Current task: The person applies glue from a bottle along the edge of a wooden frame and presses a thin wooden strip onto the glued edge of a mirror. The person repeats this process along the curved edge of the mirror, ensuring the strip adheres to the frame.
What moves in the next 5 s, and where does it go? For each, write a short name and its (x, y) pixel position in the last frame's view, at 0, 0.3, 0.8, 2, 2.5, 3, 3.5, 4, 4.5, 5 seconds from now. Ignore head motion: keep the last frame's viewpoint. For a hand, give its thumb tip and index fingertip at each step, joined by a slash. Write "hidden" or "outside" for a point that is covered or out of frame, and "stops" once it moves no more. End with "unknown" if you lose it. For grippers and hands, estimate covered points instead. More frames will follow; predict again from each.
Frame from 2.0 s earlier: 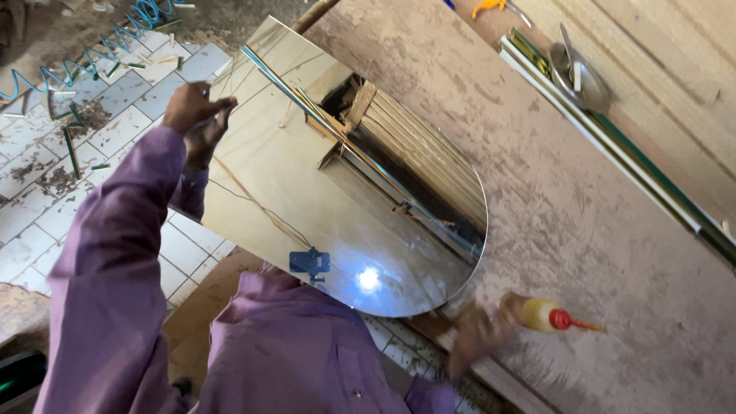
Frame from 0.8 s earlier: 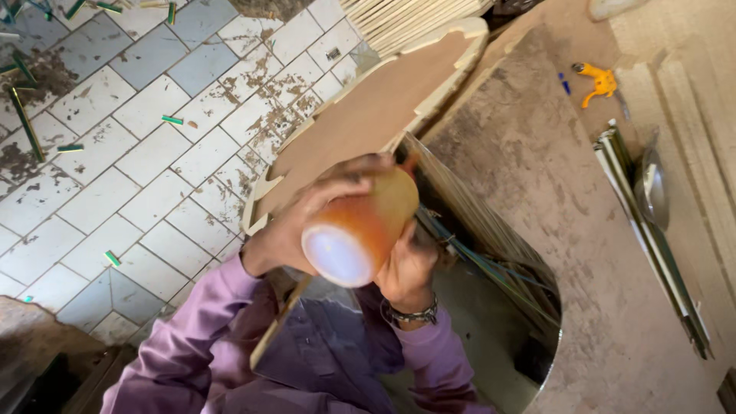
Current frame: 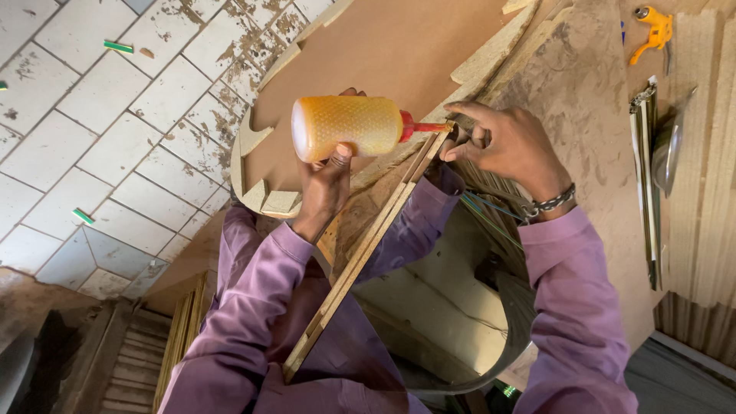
yellow glue bottle with red nozzle: (351, 127) (348, 146) (332, 186) (278, 215) (261, 252) (288, 311) (275, 290) (214, 303) (260, 234) (359, 193)
left hand: (345, 145)/(328, 116) (341, 162)/(325, 133) (321, 195)/(313, 172) (273, 224)/(256, 208) (251, 265)/(239, 234) (300, 335)/(266, 266) (270, 311)/(249, 256) (206, 327)/(196, 269) (274, 269)/(257, 217) (370, 238)/(342, 161)
right hand: (445, 160)/(450, 111) (459, 168)/(449, 146) (481, 190)/(447, 162) (438, 204)/(406, 169) (420, 223)/(389, 188) (447, 201)/(422, 168) (413, 267)/(380, 233) (404, 242)/(370, 220) (446, 155)/(413, 127) (492, 185)/(470, 156)

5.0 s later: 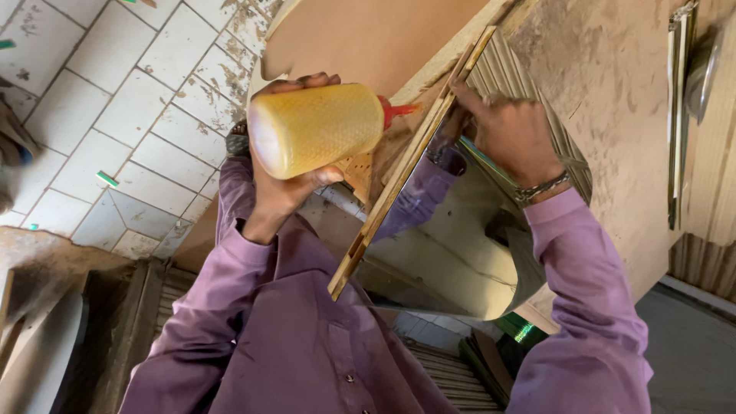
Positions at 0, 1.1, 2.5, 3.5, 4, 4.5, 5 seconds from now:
yellow glue bottle with red nozzle: (319, 127) (369, 73) (311, 142) (283, 183) (279, 183) (241, 190) (210, 160)
left hand: (341, 179)/(299, 95) (378, 96)/(361, 50) (303, 152)/(299, 129) (273, 190)/(265, 172) (268, 190)/(258, 170) (220, 195)/(233, 165) (182, 166)/(203, 140)
right hand: (477, 113)/(451, 83) (465, 123)/(459, 67) (473, 179)/(433, 121) (432, 208)/(402, 144) (438, 205)/(409, 156) (404, 210)/(370, 165) (418, 163)/(366, 130)

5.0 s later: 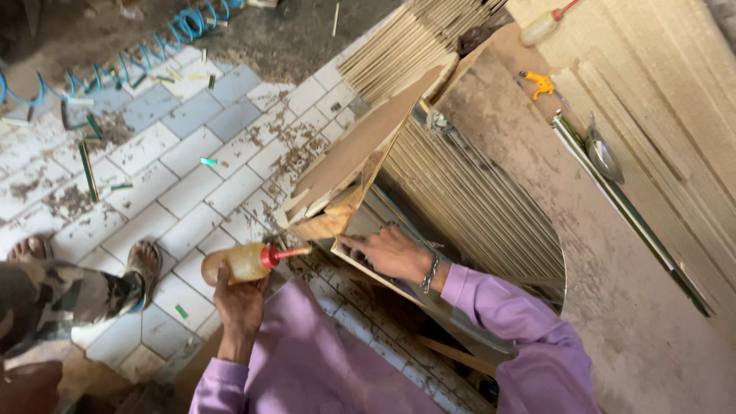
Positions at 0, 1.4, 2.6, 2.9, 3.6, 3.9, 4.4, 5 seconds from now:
yellow glue bottle with red nozzle: (239, 263) (240, 237) (260, 243) (252, 237) (264, 240) (325, 279) (472, 343) (567, 341)
arched mirror with wooden backing: (454, 224) (454, 224) (454, 224) (454, 224) (454, 224) (454, 224) (454, 224) (444, 250)
left hand: (220, 265)/(238, 252) (211, 231)/(238, 226) (233, 239)/(263, 234) (224, 232)/(254, 228) (240, 228)/(271, 231) (303, 264)/(333, 268) (432, 341)/(434, 354) (416, 291)/(407, 287)
right hand: (381, 253)/(342, 234) (402, 186)/(384, 164) (357, 276)/(328, 262) (350, 270)/(328, 254) (359, 305)/(328, 286) (326, 322)/(379, 274) (474, 362)/(520, 351) (555, 342)/(586, 351)

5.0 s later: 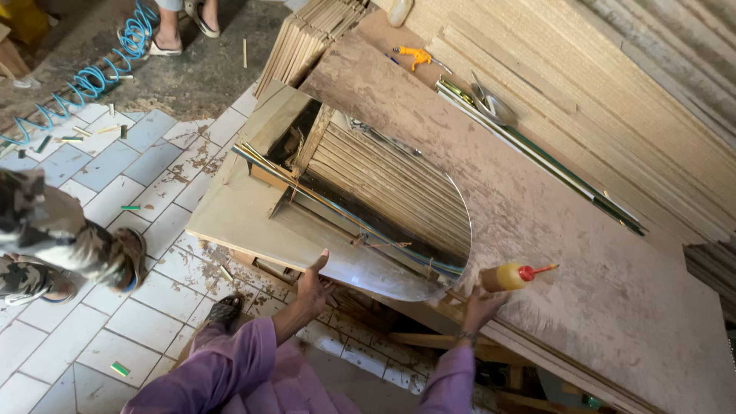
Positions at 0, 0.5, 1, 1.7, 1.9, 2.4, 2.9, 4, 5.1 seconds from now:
yellow glue bottle with red nozzle: (505, 277) (489, 277) stops
arched mirror with wooden backing: (333, 201) (333, 209) (324, 209) (334, 197) (329, 198) (330, 204) (333, 203) (312, 187) (312, 187)
left hand: (325, 253)/(325, 257) (312, 267)/(308, 265) (291, 260)/(297, 268) (273, 233)/(280, 243) (255, 220)/(266, 227) (257, 220)/(260, 223) (258, 222)/(261, 225) (310, 242)/(319, 238) (246, 223)/(249, 227)
right hand: (481, 275)/(516, 277) (430, 311)/(442, 307) (403, 330)/(416, 329) (401, 313)/(415, 321) (394, 314)/(408, 318) (394, 309)/(407, 310) (391, 314)/(403, 316) (315, 249)/(316, 240) (253, 252)/(252, 223)

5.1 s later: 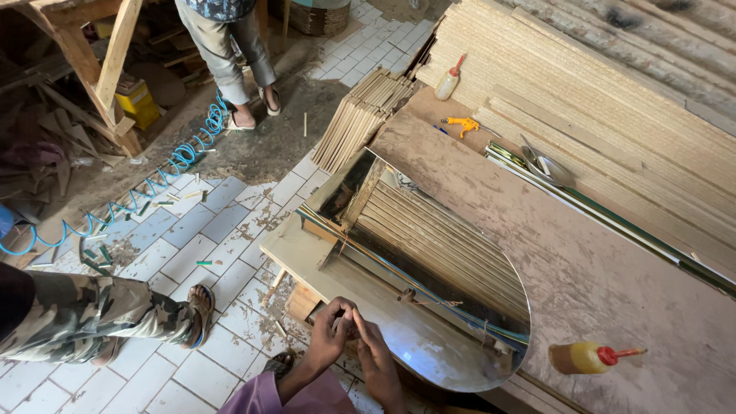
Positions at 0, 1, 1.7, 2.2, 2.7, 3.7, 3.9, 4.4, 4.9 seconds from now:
arched mirror with wooden backing: (399, 274) (399, 274) (399, 274) (399, 274) (399, 274) (424, 254) (423, 251) (434, 254) (434, 254)
left hand: (351, 312)/(353, 315) (322, 308)/(322, 313) (303, 299)/(309, 302) (344, 322)/(347, 323) (340, 345)/(346, 354) (350, 267)/(338, 261) (348, 273)/(334, 266) (384, 351)/(388, 358) (416, 345)/(421, 343)
right hand: (359, 342)/(356, 311) (374, 2)/outside (325, 304)/(327, 297) (353, 345)/(352, 346) (374, 364)/(369, 364) (499, 368)/(500, 359) (500, 363)/(503, 354) (456, 381)/(472, 361) (416, 384)/(434, 345)

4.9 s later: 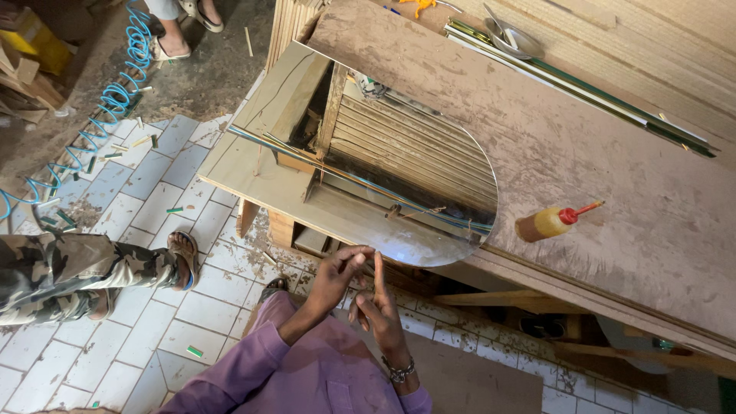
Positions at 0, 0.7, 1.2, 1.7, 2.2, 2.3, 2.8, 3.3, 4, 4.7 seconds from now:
left hand: (361, 259)/(369, 256) (367, 272)/(371, 270) (369, 271)/(372, 277) (364, 269)/(369, 275) (364, 270)/(370, 263) (365, 270)/(369, 267) (367, 270)/(370, 272) (358, 275)/(355, 276) (361, 211)/(365, 211) (399, 186)/(401, 198)
right hand: (361, 294)/(381, 255) (357, 306)/(376, 264) (357, 308)/(376, 265) (353, 308)/(366, 265) (361, 294)/(374, 255) (358, 298)/(374, 257) (359, 306)/(371, 260) (352, 299)/(363, 267) (369, 221)/(362, 195) (589, 211)/(616, 207)

